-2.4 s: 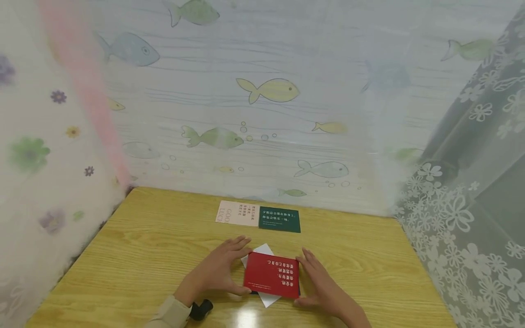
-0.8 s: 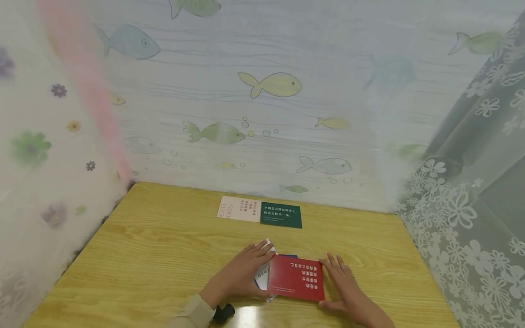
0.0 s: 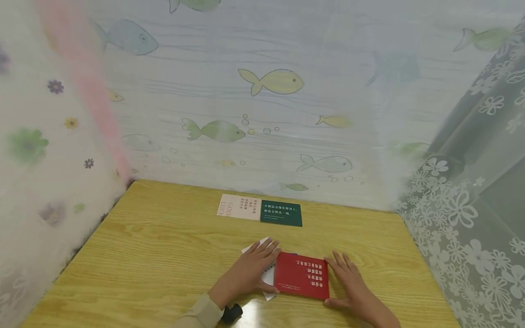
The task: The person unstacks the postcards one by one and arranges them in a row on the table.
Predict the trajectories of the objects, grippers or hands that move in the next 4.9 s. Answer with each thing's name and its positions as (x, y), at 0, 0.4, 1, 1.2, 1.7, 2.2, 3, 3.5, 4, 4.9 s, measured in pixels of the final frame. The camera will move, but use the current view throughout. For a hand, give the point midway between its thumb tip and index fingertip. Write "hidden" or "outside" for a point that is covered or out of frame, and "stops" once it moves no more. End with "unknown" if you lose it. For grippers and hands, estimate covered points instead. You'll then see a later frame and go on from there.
red postcard: (301, 275) (304, 274) (308, 269) (311, 268) (315, 266) (318, 260) (321, 246) (323, 232) (324, 226) (323, 218)
right hand: (319, 279) (323, 277) (327, 272) (328, 270) (332, 268) (335, 262) (338, 250) (339, 237) (339, 229) (337, 221)

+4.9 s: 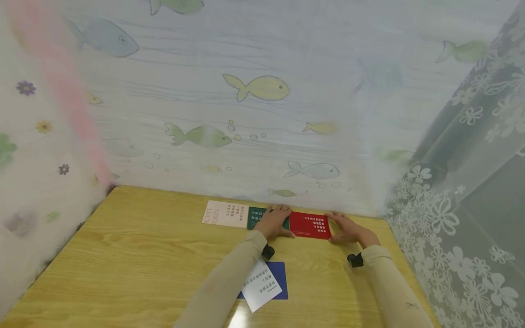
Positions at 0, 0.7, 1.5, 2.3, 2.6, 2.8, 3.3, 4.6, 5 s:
white postcard: (259, 284) (259, 284) (259, 284) (251, 284) (248, 284) (249, 284) (249, 288) (249, 305) (250, 304)
left hand: (292, 223) (292, 223) (283, 229) (248, 252) (242, 259) (239, 263) unknown
right hand: (325, 227) (324, 228) (312, 239) (270, 279) (258, 294) (254, 302) (257, 302) (272, 300) (275, 300)

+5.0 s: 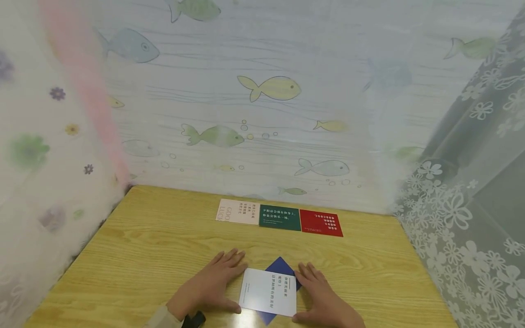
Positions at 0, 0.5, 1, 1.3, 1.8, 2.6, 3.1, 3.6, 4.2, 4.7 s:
white postcard: (268, 292) (268, 292) (269, 293) (269, 292) (268, 296) (268, 293) (269, 293) (274, 290) (282, 292) (292, 291)
left hand: (243, 285) (244, 286) (243, 287) (243, 286) (244, 293) (244, 289) (246, 288) (252, 285) (258, 287) (267, 287)
right hand: (289, 294) (287, 296) (288, 299) (288, 298) (287, 299) (285, 296) (288, 295) (296, 294) (302, 295) (313, 294)

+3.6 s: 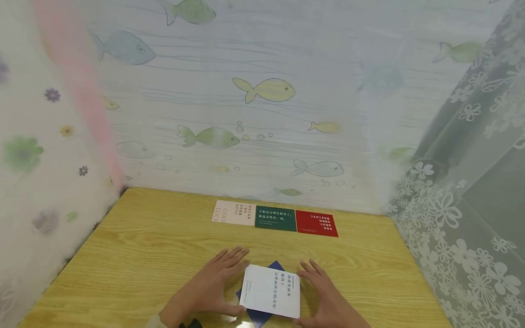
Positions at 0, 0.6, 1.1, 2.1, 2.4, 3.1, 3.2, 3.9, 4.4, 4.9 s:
white postcard: (270, 291) (278, 292) (287, 291) (301, 286) (306, 283) (318, 281) (320, 280) (328, 275) (334, 267) (338, 258)
left hand: (247, 285) (253, 287) (263, 287) (276, 281) (281, 278) (294, 276) (295, 275) (305, 270) (311, 263) (316, 255)
right hand: (291, 294) (297, 294) (308, 294) (321, 290) (326, 288) (337, 285) (339, 284) (347, 280) (351, 272) (355, 264)

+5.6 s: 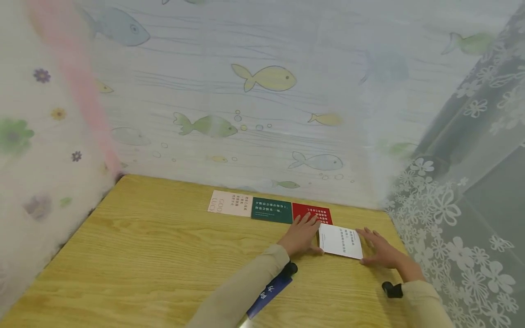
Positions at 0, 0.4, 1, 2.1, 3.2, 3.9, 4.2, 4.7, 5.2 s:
white postcard: (340, 241) (343, 234) (349, 231) (354, 224) stops
blue postcard: (269, 292) (269, 292) (269, 292) (269, 292) (269, 292) (269, 292) (269, 292) (254, 291) (245, 294)
left hand: (320, 237) (323, 231) (328, 229) (334, 223) (334, 221) (309, 254) (288, 274) (254, 290) (235, 286)
right hand: (356, 247) (358, 240) (362, 236) (369, 228) (367, 225) (339, 239) (311, 255) (270, 276) (268, 287)

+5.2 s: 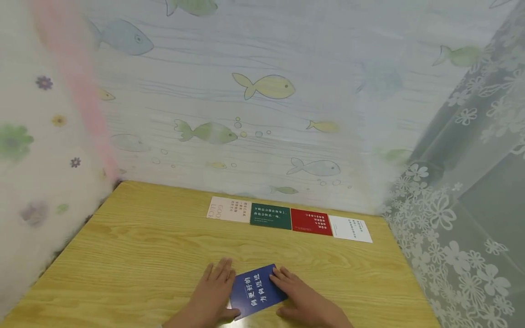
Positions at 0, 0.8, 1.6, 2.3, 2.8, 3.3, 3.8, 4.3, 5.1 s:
blue postcard: (256, 291) (245, 297) (246, 299) (244, 299) (246, 299) (242, 298) (235, 291) (231, 281) (217, 276)
left hand: (235, 293) (227, 302) (224, 302) (222, 301) (224, 302) (223, 300) (220, 297) (215, 288) (202, 285)
right hand: (268, 293) (266, 303) (266, 297) (266, 297) (266, 298) (266, 296) (264, 293) (261, 290) (249, 284)

